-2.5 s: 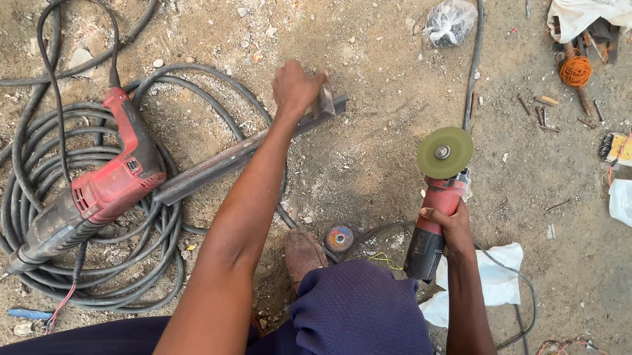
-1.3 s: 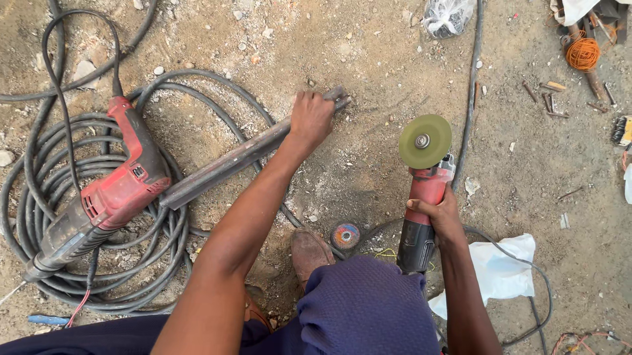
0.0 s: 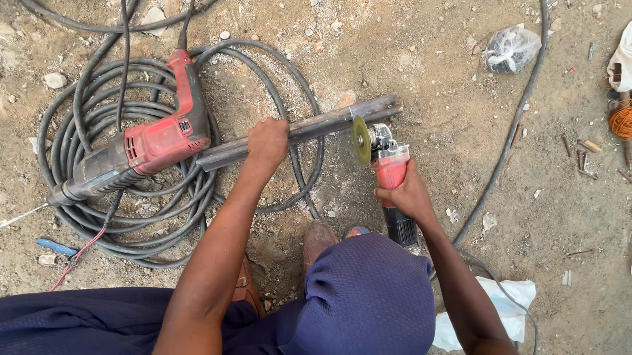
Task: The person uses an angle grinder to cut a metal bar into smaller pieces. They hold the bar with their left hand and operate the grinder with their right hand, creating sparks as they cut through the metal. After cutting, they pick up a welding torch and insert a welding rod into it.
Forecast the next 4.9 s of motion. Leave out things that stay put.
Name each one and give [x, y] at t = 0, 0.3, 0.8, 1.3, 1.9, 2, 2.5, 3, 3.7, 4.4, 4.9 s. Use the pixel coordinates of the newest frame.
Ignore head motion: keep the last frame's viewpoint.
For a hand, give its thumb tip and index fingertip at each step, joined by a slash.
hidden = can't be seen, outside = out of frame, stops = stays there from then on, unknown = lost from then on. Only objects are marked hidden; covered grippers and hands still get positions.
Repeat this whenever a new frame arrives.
red and black angle grinder: [390, 176] [389, 174] [387, 173] [432, 179] [432, 183] [429, 184] [472, 186] [397, 165] [397, 162] stops
left hand: [280, 137]/[282, 134] [281, 138]/[283, 134] [281, 138]/[283, 135] [344, 140]/[336, 123] [328, 140]/[320, 127] [341, 152]/[334, 139] [380, 159]/[385, 151] [306, 137]/[299, 130] [312, 134]/[299, 136] stops
right hand: [377, 192]/[401, 167] [376, 190]/[398, 165] [374, 189]/[397, 166] [414, 192]/[436, 164] [418, 197]/[439, 167] [413, 195]/[435, 165] [447, 194]/[472, 162] [384, 183]/[405, 155] [383, 178]/[404, 147] stops

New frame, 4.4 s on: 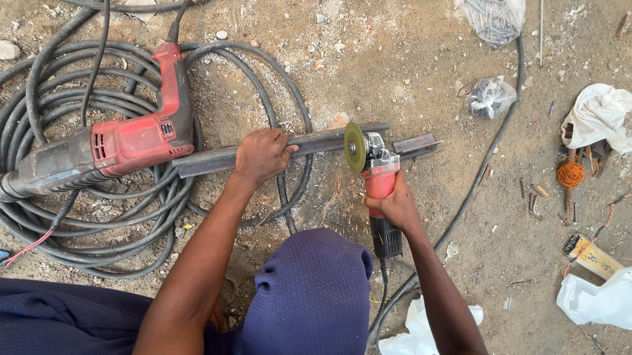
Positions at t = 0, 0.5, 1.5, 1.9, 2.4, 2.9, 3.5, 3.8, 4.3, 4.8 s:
red and black angle grinder: [380, 185] [382, 184] [382, 183] [381, 185] [381, 185] [418, 194] [414, 213] [416, 214] [410, 213] [409, 219]
long metal angle bar: [281, 149] [282, 149] [284, 151] [283, 154] [283, 156] [285, 151] [283, 130] [284, 142] [292, 150] [300, 147]
left hand: [298, 148]/[282, 145] [298, 148]/[284, 145] [296, 136]/[281, 141] [272, 119]/[271, 139] [270, 120]/[271, 141] [300, 141]/[278, 142] [299, 129]/[281, 129] [282, 145]/[284, 138] [289, 158]/[296, 150] [288, 153]/[296, 142]
right hand: [365, 200]/[388, 171] [367, 197]/[389, 168] [369, 198]/[389, 166] [368, 200]/[389, 167] [368, 201]/[387, 169] [398, 209]/[418, 183] [397, 224]/[417, 198] [399, 223]/[421, 198] [393, 222]/[415, 199] [391, 227]/[411, 204]

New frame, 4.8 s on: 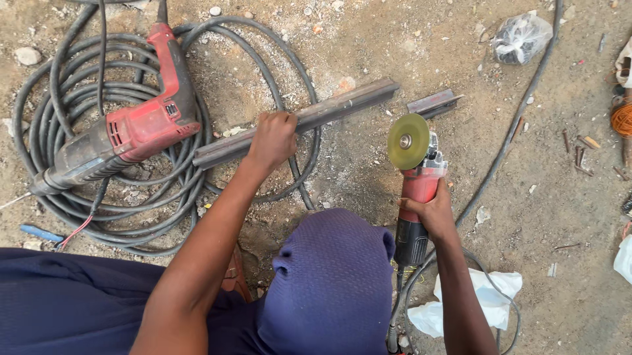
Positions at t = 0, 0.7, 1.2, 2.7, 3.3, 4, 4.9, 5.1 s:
red and black angle grinder: [419, 189] [419, 188] [417, 190] [391, 145] stops
long metal angle bar: [296, 123] [292, 121] [283, 115] [287, 125] stops
left hand: [284, 132]/[291, 119] [245, 142]/[251, 130] [241, 139]/[247, 127] [276, 134]/[251, 134] stops
right hand: [398, 199]/[420, 174] [400, 201]/[420, 174] [399, 201]/[420, 173] [376, 165]/[400, 133] [374, 166]/[400, 132] [374, 163]/[397, 128] stops

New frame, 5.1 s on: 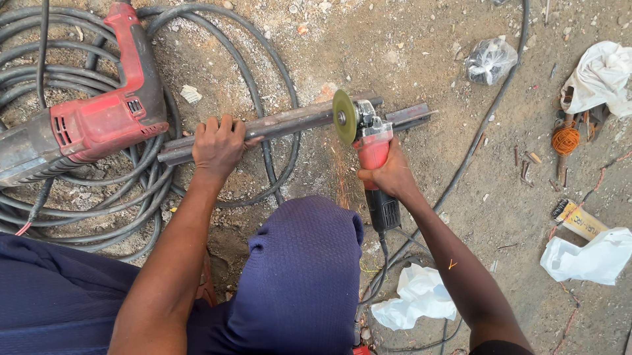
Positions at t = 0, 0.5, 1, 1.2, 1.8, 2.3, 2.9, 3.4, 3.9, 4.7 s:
left hand: [262, 138]/[234, 133] [296, 132]/[272, 117] stops

